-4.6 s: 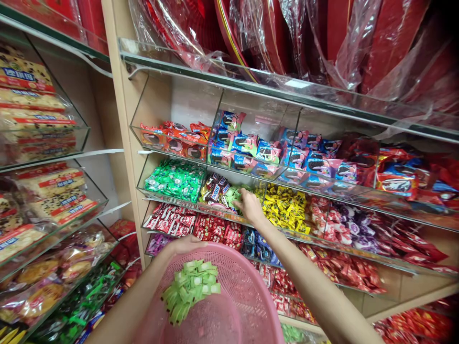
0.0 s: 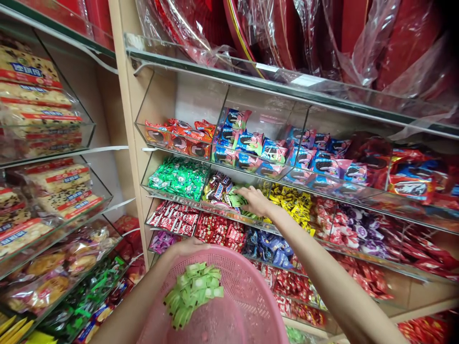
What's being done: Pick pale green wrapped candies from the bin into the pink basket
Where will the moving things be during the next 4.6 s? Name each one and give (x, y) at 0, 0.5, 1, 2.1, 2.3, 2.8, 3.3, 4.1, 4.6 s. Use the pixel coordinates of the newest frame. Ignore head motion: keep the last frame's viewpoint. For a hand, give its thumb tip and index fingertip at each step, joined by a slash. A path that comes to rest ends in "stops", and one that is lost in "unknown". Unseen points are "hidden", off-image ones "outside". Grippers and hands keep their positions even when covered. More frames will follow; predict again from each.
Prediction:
pink plastic basket: (215, 304) (215, 298) (217, 296) (217, 296) (216, 295) (215, 292) (212, 290) stops
pile of pale green wrapped candies: (192, 290) (194, 289) (196, 287) (195, 288) (195, 288) (194, 287) (191, 284) (190, 281) (191, 280)
left hand: (211, 247)/(206, 257) (210, 245)/(204, 255) (211, 245)/(205, 254) (210, 245)/(206, 254) (210, 244)/(205, 254) (209, 244)/(207, 254) (205, 243)/(204, 252) stops
right hand: (243, 206)/(232, 193) (241, 206)/(233, 197) (241, 208)/(230, 194) (246, 201)/(235, 194) (245, 202)/(231, 193) (240, 207)/(228, 196) (241, 202)/(230, 196) (247, 190)/(244, 189) (238, 202)/(236, 205)

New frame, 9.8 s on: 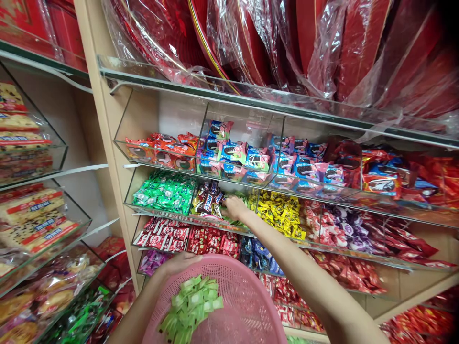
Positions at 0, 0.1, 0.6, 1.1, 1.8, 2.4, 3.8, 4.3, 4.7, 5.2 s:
pink plastic basket: hidden (213, 309) (213, 309) (213, 310) (214, 313) (213, 316) hidden hidden outside outside
pile of pale green wrapped candies: hidden (190, 307) (190, 305) (190, 305) (190, 307) (189, 309) hidden hidden (191, 318) (190, 315)
right hand: (223, 211)/(224, 208) (223, 213)/(224, 210) (223, 213)/(225, 209) (227, 210)/(230, 208) (226, 212)/(229, 206) (233, 200)/(235, 197) (204, 278)/(196, 269) outside outside outside

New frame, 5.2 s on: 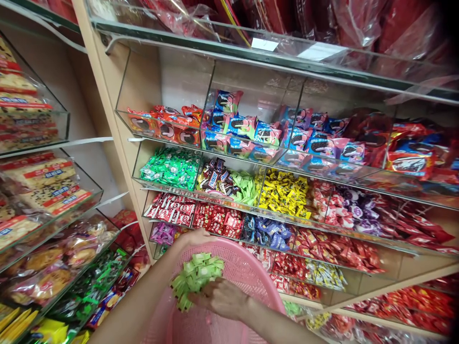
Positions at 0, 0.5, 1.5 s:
right hand: (204, 304)/(196, 299) (200, 324)/(195, 301) (215, 253)/(210, 251)

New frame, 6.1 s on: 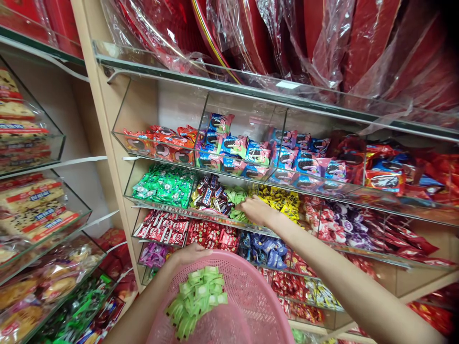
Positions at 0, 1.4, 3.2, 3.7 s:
right hand: (247, 210)/(238, 212) (244, 210)/(240, 210) (217, 333)/(214, 321) (212, 341)/(212, 326)

